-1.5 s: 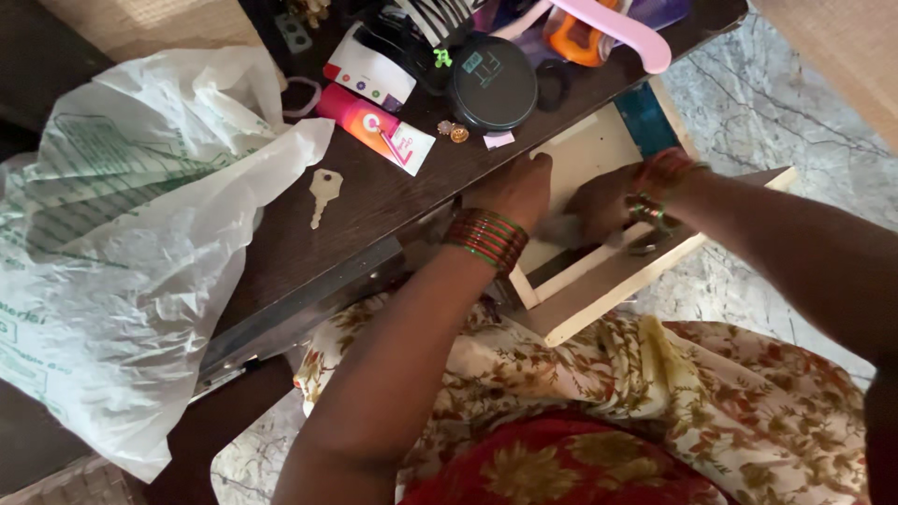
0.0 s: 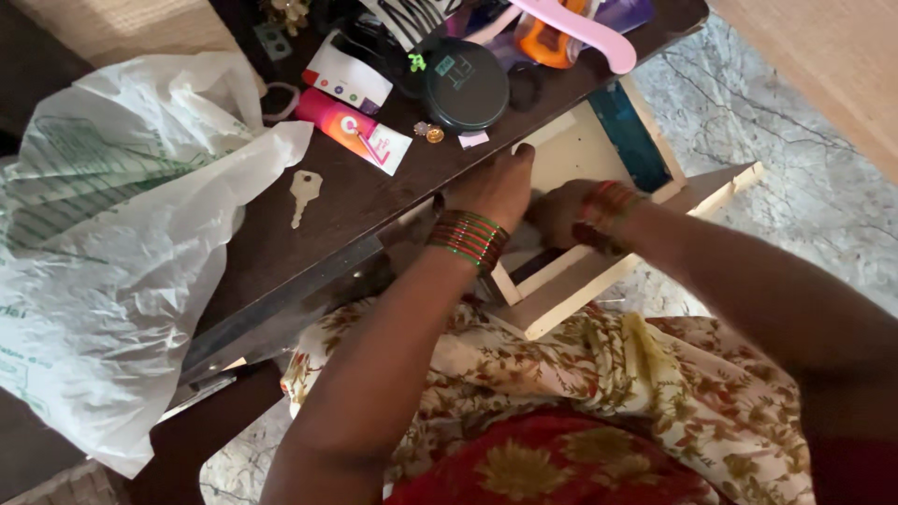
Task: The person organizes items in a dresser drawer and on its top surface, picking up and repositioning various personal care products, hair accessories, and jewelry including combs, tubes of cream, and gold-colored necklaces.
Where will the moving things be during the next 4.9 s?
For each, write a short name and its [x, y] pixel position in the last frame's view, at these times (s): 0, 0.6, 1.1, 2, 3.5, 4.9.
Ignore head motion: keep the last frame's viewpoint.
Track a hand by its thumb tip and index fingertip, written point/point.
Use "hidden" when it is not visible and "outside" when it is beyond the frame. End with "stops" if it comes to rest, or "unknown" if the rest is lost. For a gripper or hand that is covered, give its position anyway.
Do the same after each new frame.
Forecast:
grey cleaning cloth: [528, 224] [523, 261] [508, 279] [698, 158] hidden [534, 172]
left hand: [517, 167]/[517, 162] [550, 186]/[555, 177] [556, 222]/[560, 206] [556, 231]/[559, 226] [545, 176]/[542, 119] [520, 218]/[544, 167]
right hand: [553, 239]/[543, 227] [533, 249]/[558, 251] [483, 245]/[464, 233] [736, 172]/[710, 158] [558, 136]/[542, 93] [546, 240]/[532, 227]

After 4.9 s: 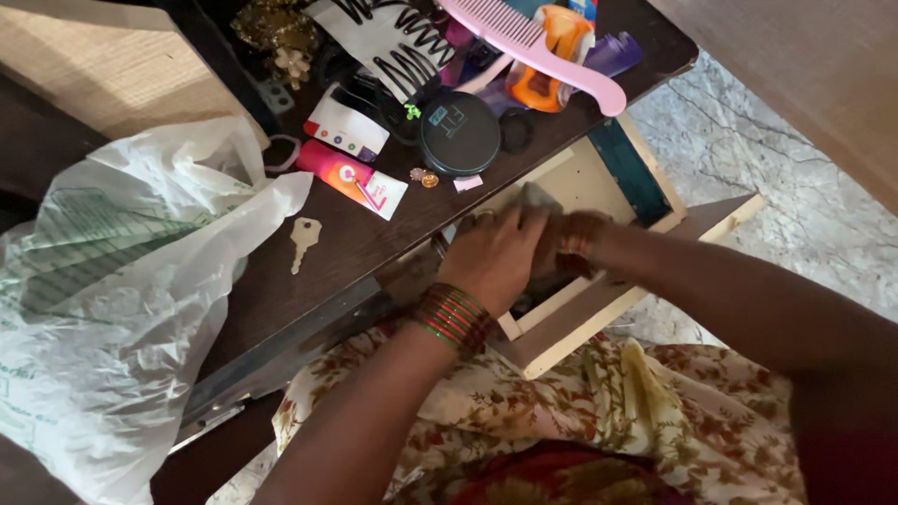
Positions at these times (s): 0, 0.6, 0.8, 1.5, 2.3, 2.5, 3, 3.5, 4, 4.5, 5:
grey cleaning cloth: [537, 201] [568, 199] [579, 199] [626, 196] [571, 206] [563, 182] [549, 182] [512, 238] [522, 286] [521, 294] [491, 213]
left hand: [522, 250]/[544, 201] [517, 221]/[524, 174] [510, 198]/[512, 174] [525, 223]/[526, 211] [528, 173]/[523, 172] [519, 181]/[517, 180] [511, 175]/[505, 169] [518, 177]/[524, 164] [525, 217]/[530, 211] [521, 232]/[547, 215] [555, 292]/[591, 257]
right hand: [551, 267]/[537, 253] [518, 176]/[504, 150] [541, 162]/[529, 139] [557, 259]/[549, 253] [552, 176]/[548, 129] [530, 135]/[531, 92] [528, 155]/[527, 130] [534, 221]/[530, 213] [520, 297]/[516, 293] [531, 288]/[536, 286] [515, 232]/[507, 222]

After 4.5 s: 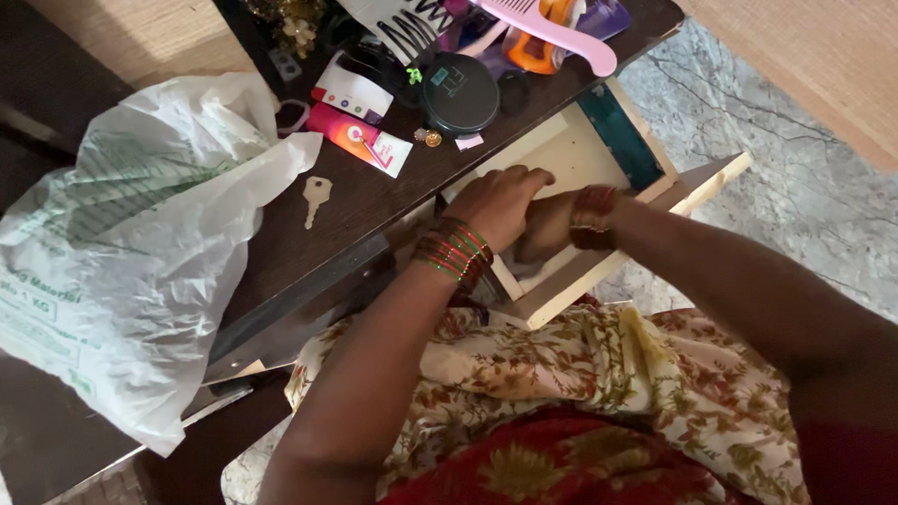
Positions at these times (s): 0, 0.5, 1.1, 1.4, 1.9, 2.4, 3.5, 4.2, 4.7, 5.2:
grey cleaning cloth: [522, 262] [490, 182] [535, 249] [540, 261] [623, 147] hidden [560, 204] hidden hidden [518, 246]
left hand: [520, 197]/[545, 179] [556, 246]/[590, 209] [558, 195]/[566, 178] [546, 190]/[562, 164] [558, 208]/[565, 167] [505, 211]/[496, 197] [515, 197]/[529, 183] [502, 174]/[521, 127] [511, 148]/[510, 142] [559, 170]/[541, 152]
right hand: [532, 256]/[537, 254] [514, 199]/[506, 190] [525, 236]/[511, 227] [565, 253]/[541, 245] [653, 154]/[624, 133] [504, 164]/[474, 155] [555, 210]/[563, 200] [551, 134]/[545, 105] [524, 196]/[511, 184] [562, 233]/[541, 230]

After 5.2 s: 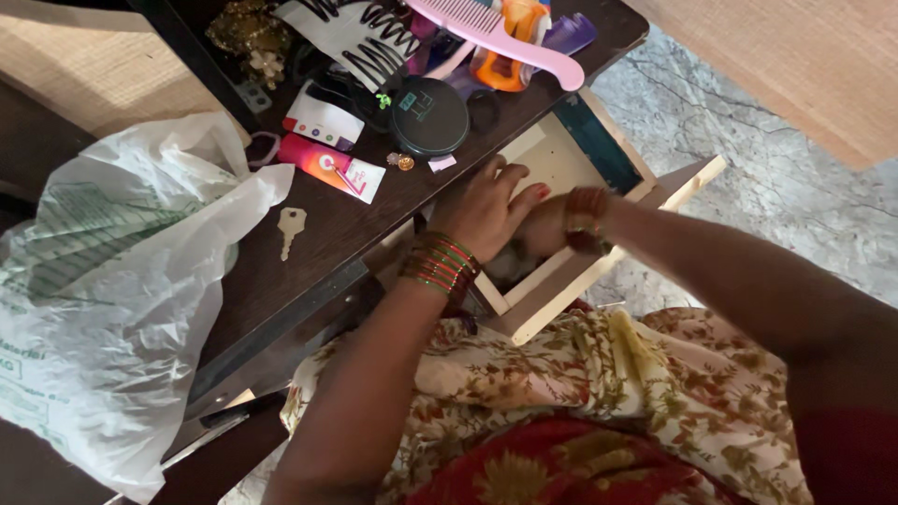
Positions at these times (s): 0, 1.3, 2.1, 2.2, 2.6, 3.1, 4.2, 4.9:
grey cleaning cloth: [508, 264] hidden [527, 278] [534, 281] [514, 267] [667, 230] [734, 229] [690, 205]
left hand: [541, 191]/[523, 173] [543, 189]/[526, 151] [550, 205]/[550, 185] [545, 210]/[551, 188] [518, 222]/[516, 200] [508, 249]/[479, 253] [558, 191]/[549, 141] [617, 285]/[627, 225]
right hand: [550, 249]/[530, 247] [485, 203]/[479, 203] [537, 256]/[538, 254] [534, 258]/[530, 253] [513, 265]/[515, 257] [674, 231]/[653, 190] [753, 186]/[747, 161] [697, 194]/[717, 171]

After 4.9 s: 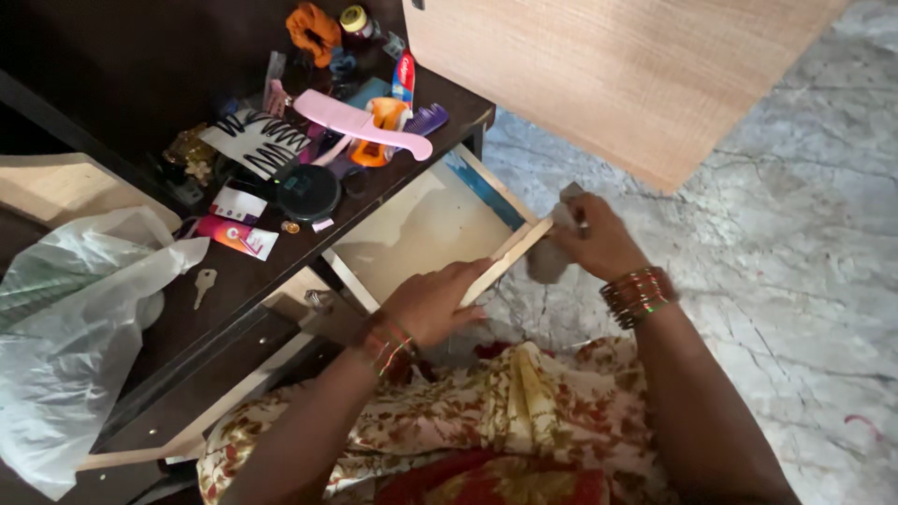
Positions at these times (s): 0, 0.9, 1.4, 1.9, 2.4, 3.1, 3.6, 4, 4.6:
grey cleaning cloth: [556, 238] [497, 299] [521, 271] [415, 386] [444, 364] [430, 376] [482, 313] [478, 311] hidden
left hand: [481, 312]/[484, 261] [472, 309]/[474, 271] [461, 286]/[473, 263] [459, 280]/[466, 270] [474, 312]/[481, 313] [455, 294]/[464, 287] [502, 368]/[505, 364] [496, 376]/[487, 337] [523, 375]/[533, 334]
right hand: [556, 229]/[573, 208] [507, 273]/[510, 267] [532, 258]/[535, 242] [426, 375]/[424, 346] [467, 322]/[468, 312] [446, 350]/[435, 336] [479, 321]/[469, 309] [494, 303]/[488, 292] [528, 333]/[536, 304]

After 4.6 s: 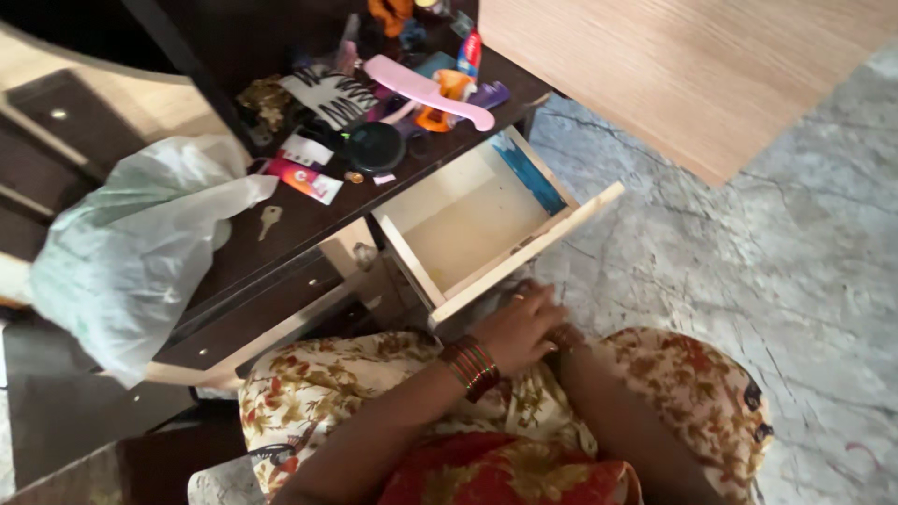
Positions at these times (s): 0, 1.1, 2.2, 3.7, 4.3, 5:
grey cleaning cloth: hidden [227, 217] [276, 209] stops
pink comb: [427, 93] [427, 93] [419, 100] [462, 150] [526, 118] [544, 83]
orange and white packet: [443, 102] [443, 102] [443, 102] [443, 102] [443, 102] [463, 93]
left hand: [552, 350]/[566, 313] [298, 239]/[297, 200] [430, 163]/[424, 127] [405, 127]/[411, 114] [509, 198]/[507, 193] [446, 113]/[440, 112]
right hand: [559, 315]/[569, 289] [483, 307]/[457, 292] [472, 131]/[470, 109] [542, 182]/[539, 149] [557, 183]/[551, 179] [558, 141]/[558, 128]

